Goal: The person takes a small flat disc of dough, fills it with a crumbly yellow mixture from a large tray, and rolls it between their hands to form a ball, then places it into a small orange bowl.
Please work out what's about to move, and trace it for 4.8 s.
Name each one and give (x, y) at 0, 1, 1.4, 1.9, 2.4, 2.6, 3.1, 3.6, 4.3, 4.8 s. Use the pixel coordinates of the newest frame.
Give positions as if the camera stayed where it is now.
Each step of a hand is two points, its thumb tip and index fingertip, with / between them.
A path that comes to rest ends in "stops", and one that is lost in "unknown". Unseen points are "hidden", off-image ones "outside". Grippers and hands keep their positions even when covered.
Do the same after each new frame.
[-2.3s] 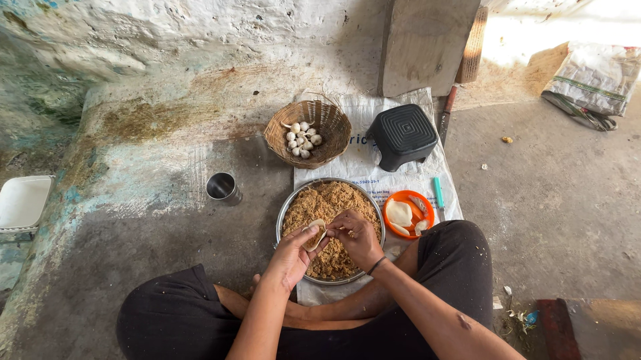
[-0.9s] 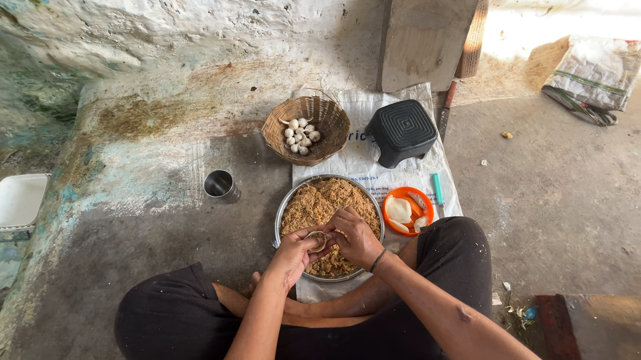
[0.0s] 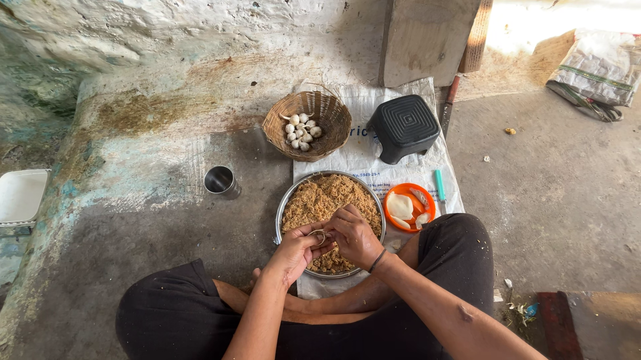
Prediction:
filled dough dumpling: (317, 238) (318, 237) (324, 226) (325, 228) (325, 230) (328, 231) (323, 227) (319, 223) hidden hidden
left hand: (322, 235)/(331, 225) (320, 235)/(331, 222) (333, 242)/(335, 220) (334, 236)/(332, 227) (331, 236)/(332, 225) (331, 234)/(331, 230) (333, 231)/(336, 228) (316, 225)/(318, 213) (320, 222)/(323, 218) (316, 223)/(319, 219)
right hand: (337, 233)/(328, 229) (336, 240)/(324, 231) (337, 227)/(332, 225) (332, 224)/(329, 221) (332, 229)/(327, 223) (335, 228)/(328, 223) (339, 219)/(334, 217) (343, 239)/(340, 225) (410, 194)/(409, 189) (409, 201)/(406, 197)

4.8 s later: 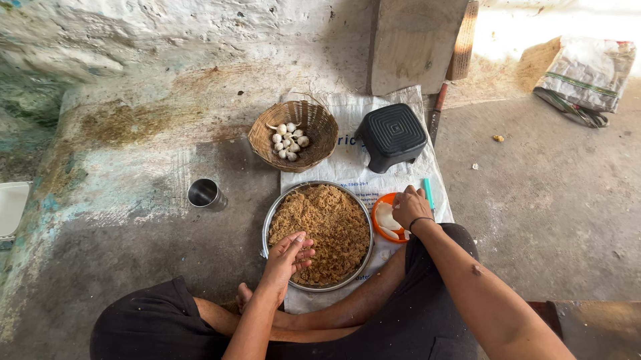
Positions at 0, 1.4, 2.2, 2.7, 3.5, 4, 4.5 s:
white dough wrapper: (388, 215) (307, 242) (309, 255) (294, 249) (292, 235) (279, 249) (286, 256)
white dough wrapper: hidden hidden (319, 256) (383, 217) (380, 224) stops
left hand: (299, 238)/(304, 233) (300, 245)/(305, 239) (310, 256)/(314, 250) (282, 244)/(289, 236) (283, 235)/(299, 240) (285, 238)/(288, 237) (290, 243)/(293, 241)
right hand: (397, 211)/(394, 207) (327, 234)/(327, 226) (326, 249)/(320, 246) (390, 227)/(390, 220) (319, 242)/(311, 235) (337, 274)/(347, 263) (342, 246)/(348, 245)

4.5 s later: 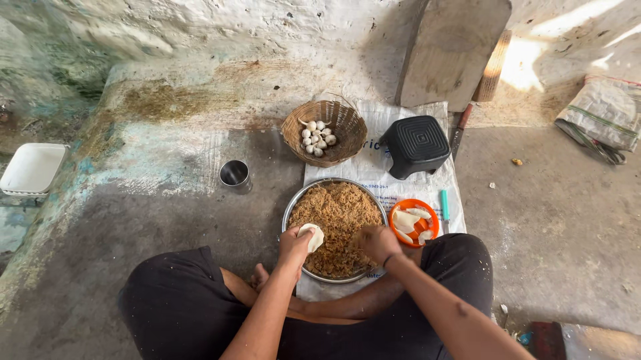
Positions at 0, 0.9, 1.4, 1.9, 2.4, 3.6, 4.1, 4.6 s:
white dough wrapper: (311, 237) (320, 227) (320, 228) (318, 228) (322, 229) (321, 224) (322, 225) (326, 221)
left hand: (313, 228)/(314, 228) (327, 233)/(330, 221) (320, 225)/(322, 218) (323, 228)/(323, 222) (323, 222)/(325, 220) (324, 225)/(325, 218) (316, 219)/(324, 218) (323, 227)/(328, 218)
right hand: (359, 239)/(364, 239) (336, 229)/(327, 223) (354, 229)/(352, 221) (332, 236)/(330, 220) (356, 233)/(353, 229) (346, 221)/(346, 222) (327, 227)/(334, 229) (334, 225)/(340, 227)

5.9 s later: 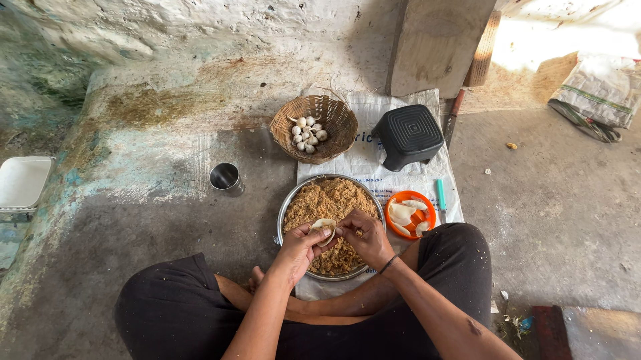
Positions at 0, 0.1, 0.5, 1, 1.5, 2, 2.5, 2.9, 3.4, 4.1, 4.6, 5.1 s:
left hand: (326, 229)/(330, 224) (325, 230)/(330, 224) (325, 231)/(330, 226) (324, 230)/(332, 227) (325, 232)/(333, 227) (328, 234)/(337, 231) (322, 235)/(333, 229) (316, 220)/(335, 222) (308, 212)/(321, 207) (326, 233)/(335, 225) (322, 236)/(329, 230) (333, 236)/(340, 218)

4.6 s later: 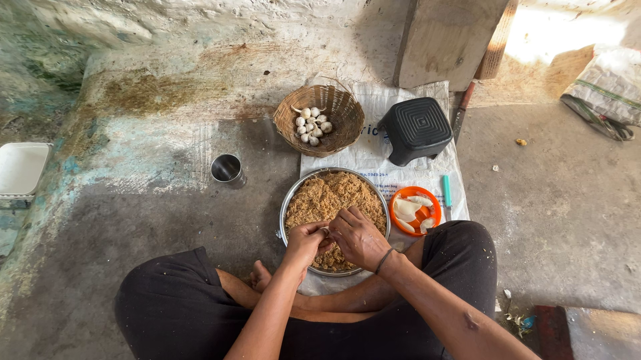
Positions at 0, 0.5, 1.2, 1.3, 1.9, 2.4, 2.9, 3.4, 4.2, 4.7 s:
white dough wrapper: (325, 232) (334, 221) (341, 229) (338, 228) (338, 231) (330, 222) (370, 213) (411, 199) (419, 210) (425, 218)
white dough wrapper: (406, 209) (406, 209) (406, 209) (406, 209) (406, 209) (406, 209) (406, 209) (406, 209) (404, 213) (349, 223)
left hand: (324, 231)/(332, 225) (336, 231)/(343, 213) (346, 238)/(343, 229) (342, 235)/(343, 222) (343, 232)/(337, 234) (336, 228)/(335, 216) (337, 236)/(323, 207) (337, 236)/(326, 214) (336, 236)/(330, 219) (343, 236)/(336, 223)
right hand: (339, 236)/(336, 230) (344, 223)/(344, 218) (347, 226)/(345, 223) (346, 227)/(344, 222) (346, 227)/(342, 223) (355, 216)/(356, 213) (370, 222)/(370, 209) (406, 207)/(406, 196) (407, 208)/(409, 206) (361, 209)/(353, 210)

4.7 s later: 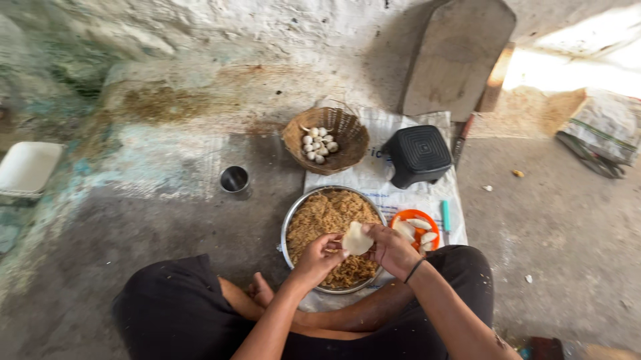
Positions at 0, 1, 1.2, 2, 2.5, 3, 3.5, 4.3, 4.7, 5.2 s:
white dough wrapper: (357, 239) (317, 226) (325, 235) (324, 248) (325, 245) (327, 246) (328, 244) stops
left hand: (348, 252)/(342, 239) (319, 225)/(313, 216) (328, 238)/(323, 228) (320, 252)/(326, 237) (321, 239)/(331, 231) (325, 241)/(330, 234) (327, 239)/(328, 235) (322, 236)/(329, 231) (327, 242)/(330, 230) (324, 234)/(329, 230)
right hand: (367, 227)/(359, 227) (345, 265)/(347, 247) (350, 274)/(347, 267) (335, 244)/(327, 234) (337, 244)/(332, 241) (343, 253)/(341, 229) (351, 247)/(349, 238) (338, 239)/(337, 235) (341, 238)/(340, 236) (367, 229)/(361, 231)

